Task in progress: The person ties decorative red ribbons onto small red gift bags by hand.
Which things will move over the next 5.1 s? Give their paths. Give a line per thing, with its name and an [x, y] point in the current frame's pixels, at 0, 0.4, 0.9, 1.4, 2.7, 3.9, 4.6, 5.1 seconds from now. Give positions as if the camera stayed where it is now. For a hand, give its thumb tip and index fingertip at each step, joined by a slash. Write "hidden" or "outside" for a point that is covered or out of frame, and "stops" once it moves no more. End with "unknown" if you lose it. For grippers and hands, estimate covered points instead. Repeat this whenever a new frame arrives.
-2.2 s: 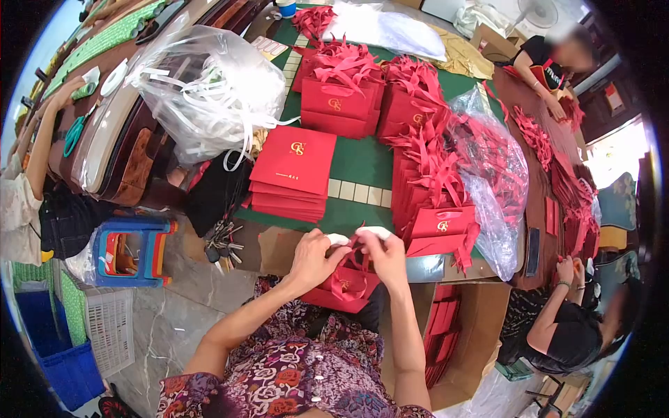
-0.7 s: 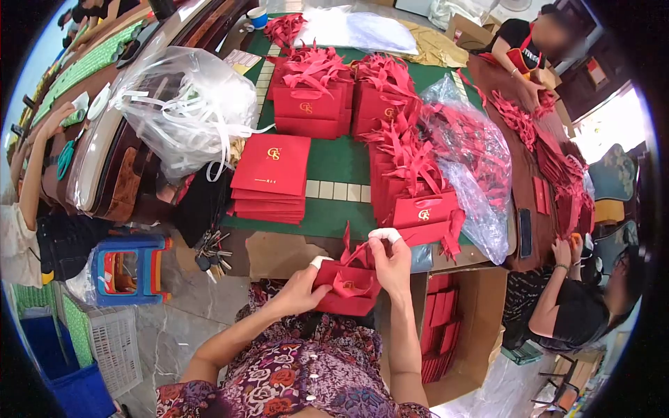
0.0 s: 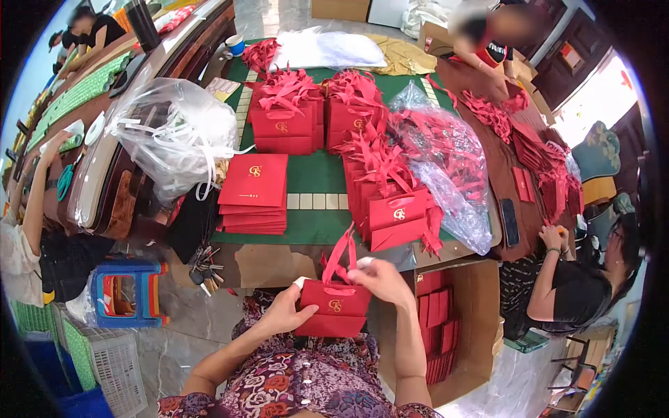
red gift bag with gold logo: [332, 309] [339, 313] [370, 279] [399, 237] [398, 225] [391, 201] stops
red ribbon: hidden hidden hidden hidden hidden [432, 234] [371, 253] [327, 242]
left hand: [316, 307]/[316, 287] [327, 311]/[325, 290] [370, 263]/[376, 246] [394, 245]/[397, 220] [374, 260]/[382, 244] [368, 234]/[376, 221] [334, 260]/[342, 256] [306, 269]/[310, 261]
right hand: [350, 275]/[352, 274] [336, 268]/[339, 262] [384, 230]/[396, 208] [372, 263]/[413, 240] [374, 260]/[407, 235] [422, 247]/[438, 238] [334, 273]/[336, 265] [324, 248]/[322, 241]

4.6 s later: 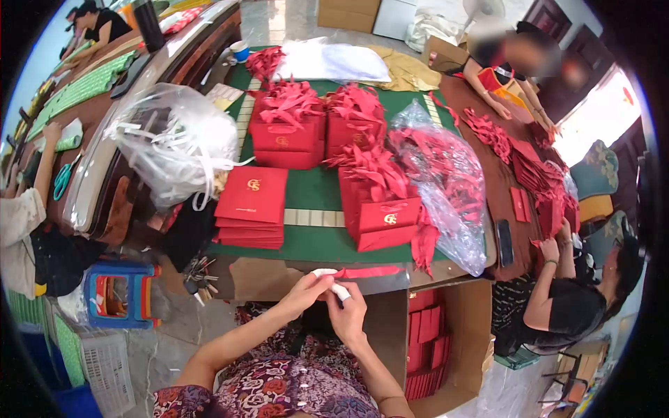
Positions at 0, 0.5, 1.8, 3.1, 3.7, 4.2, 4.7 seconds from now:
red gift bag with gold logo: [253, 194] [253, 194] [253, 194] [252, 199] [278, 231] [319, 277] [323, 279]
red ribbon: [366, 273] [323, 260] [285, 264] [323, 270] [353, 278] [386, 283] [384, 288]
left hand: [329, 278]/[337, 273] [301, 286]/[305, 277] [247, 236]/[249, 218] [227, 228]/[229, 217] [253, 263]/[257, 253] [297, 312]/[305, 303] [328, 267]/[323, 242]
right hand: [329, 291]/[331, 283] [320, 266]/[318, 259] [369, 311]/[370, 301] [282, 256]/[288, 243] [320, 287]/[322, 282] [355, 294]/[359, 288] [337, 267]/[342, 263]

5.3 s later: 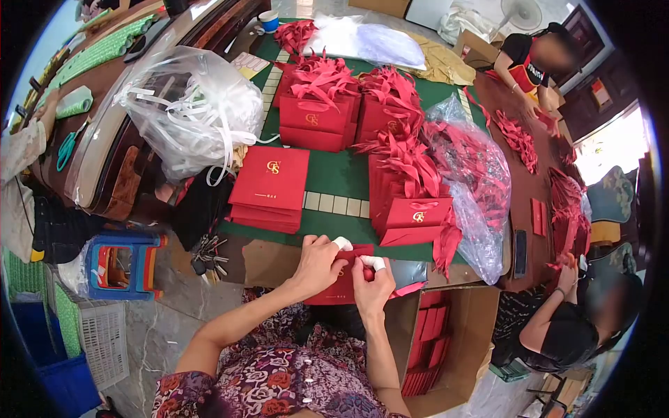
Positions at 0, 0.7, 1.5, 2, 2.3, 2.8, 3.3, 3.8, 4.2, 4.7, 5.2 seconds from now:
red gift bag with gold logo: [340, 277] [338, 278] [316, 282] [320, 282] [333, 282] [332, 274] [325, 269] [322, 266] [323, 268] [331, 277] [329, 261]
red ribbon: [403, 291] [361, 270] [355, 295] [356, 285] [361, 268] [354, 272] [354, 272] [347, 268] [348, 267] [365, 275] [344, 249]
left hand: [343, 263]/[347, 248] [345, 263]/[346, 253] [338, 284]/[343, 279] [342, 285]/[342, 278] [351, 276]/[349, 266] [342, 252]/[342, 239] [331, 289]/[335, 283] [327, 300]/[332, 292] [309, 277]/[304, 260] [316, 267]/[311, 242] [312, 266]/[314, 252]
right hand: [358, 260]/[363, 258] [355, 263]/[359, 257] [352, 273]/[351, 268] [355, 260]/[354, 258] [387, 256]/[384, 254] [370, 288]/[366, 296] [360, 303]/[366, 305] [331, 300]/[338, 287] [363, 285]/[365, 279] [331, 274]/[332, 268] [326, 274]/[326, 267]

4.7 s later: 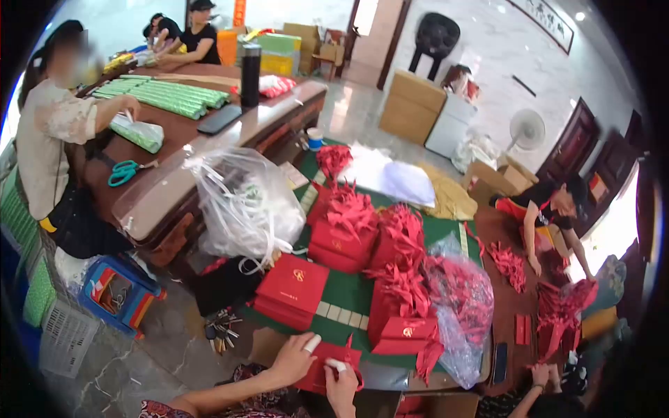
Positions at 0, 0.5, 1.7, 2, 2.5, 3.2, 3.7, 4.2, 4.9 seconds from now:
red gift bag with gold logo: [327, 369] [328, 357] [329, 378] [328, 378] [328, 376] [329, 380] stops
red ribbon: [356, 371] [345, 347] [348, 352] [349, 352] [354, 354] [334, 395] [330, 395] [332, 394] [336, 388]
left hand: [316, 359]/[317, 338] [313, 358]/[317, 347] [321, 353]/[322, 351] [322, 356]/[323, 354] [325, 359]/[325, 354] [327, 374]/[329, 371] [329, 367]/[326, 362] [337, 357]/[330, 350] [342, 366]/[340, 362]
right hand: [328, 366]/[330, 362] [325, 365]/[326, 360] [334, 365]/[337, 360] [330, 364]/[334, 361] [332, 362]/[336, 361] [336, 367]/[335, 366] [341, 351]/[340, 352] [352, 359]/[358, 360] [352, 363]/[352, 358]

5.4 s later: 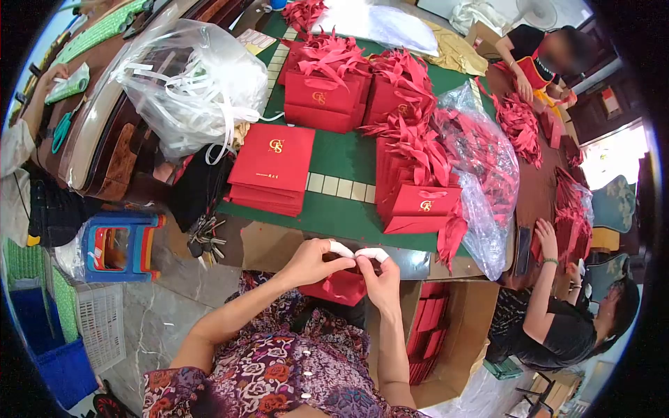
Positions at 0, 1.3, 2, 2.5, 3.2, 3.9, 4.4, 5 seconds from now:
red gift bag with gold logo: [336, 281] [316, 295] [316, 265] [323, 261] [325, 257] [330, 264] stops
red ribbon: [341, 293] [370, 254] [315, 209] [326, 210] stops
red ribbon: hidden hidden hidden [448, 250] [391, 267] [402, 256] [399, 258] [400, 262]
left hand: [346, 267]/[347, 254] [297, 312]/[297, 287] [312, 303]/[323, 282] [328, 300]/[340, 279] [342, 286]/[349, 274] [330, 251]/[334, 229] [332, 251]/[336, 240] [334, 254]/[339, 243]
right hand: [361, 258]/[359, 255] [395, 240]/[389, 235] [348, 243]/[340, 234] [440, 263]/[444, 261] [350, 289]/[356, 282] [361, 257]/[360, 251] [346, 251]/[352, 248] [345, 255]/[352, 249]

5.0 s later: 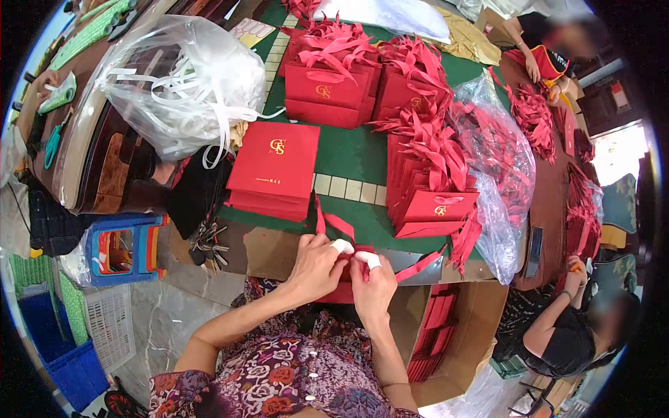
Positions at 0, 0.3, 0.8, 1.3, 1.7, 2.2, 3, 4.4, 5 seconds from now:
red gift bag with gold logo: [341, 277] [339, 278] [330, 279] [335, 277] [333, 276] [330, 269] [318, 276] [329, 286] [336, 285]
red ribbon: [332, 219] [332, 225] [333, 234] [337, 212] stops
red ribbon: [412, 271] [414, 270] [374, 291] [381, 277] [385, 273] [361, 269] [366, 261] [336, 274] [335, 257]
left hand: [343, 262]/[348, 250] [343, 268]/[345, 256] [344, 275]/[345, 268] [344, 260]/[341, 250] [328, 265]/[329, 253] [318, 275]/[322, 269] [305, 255]/[306, 242] [321, 269]/[319, 258] [325, 266]/[320, 255]
right hand: [354, 263]/[362, 256] [366, 257]/[367, 251] [353, 264]/[352, 260] [411, 259]/[410, 257] [426, 262]/[431, 265] [326, 286]/[331, 278] [323, 259]/[329, 255] [333, 256]/[336, 254] [333, 239]/[333, 239]

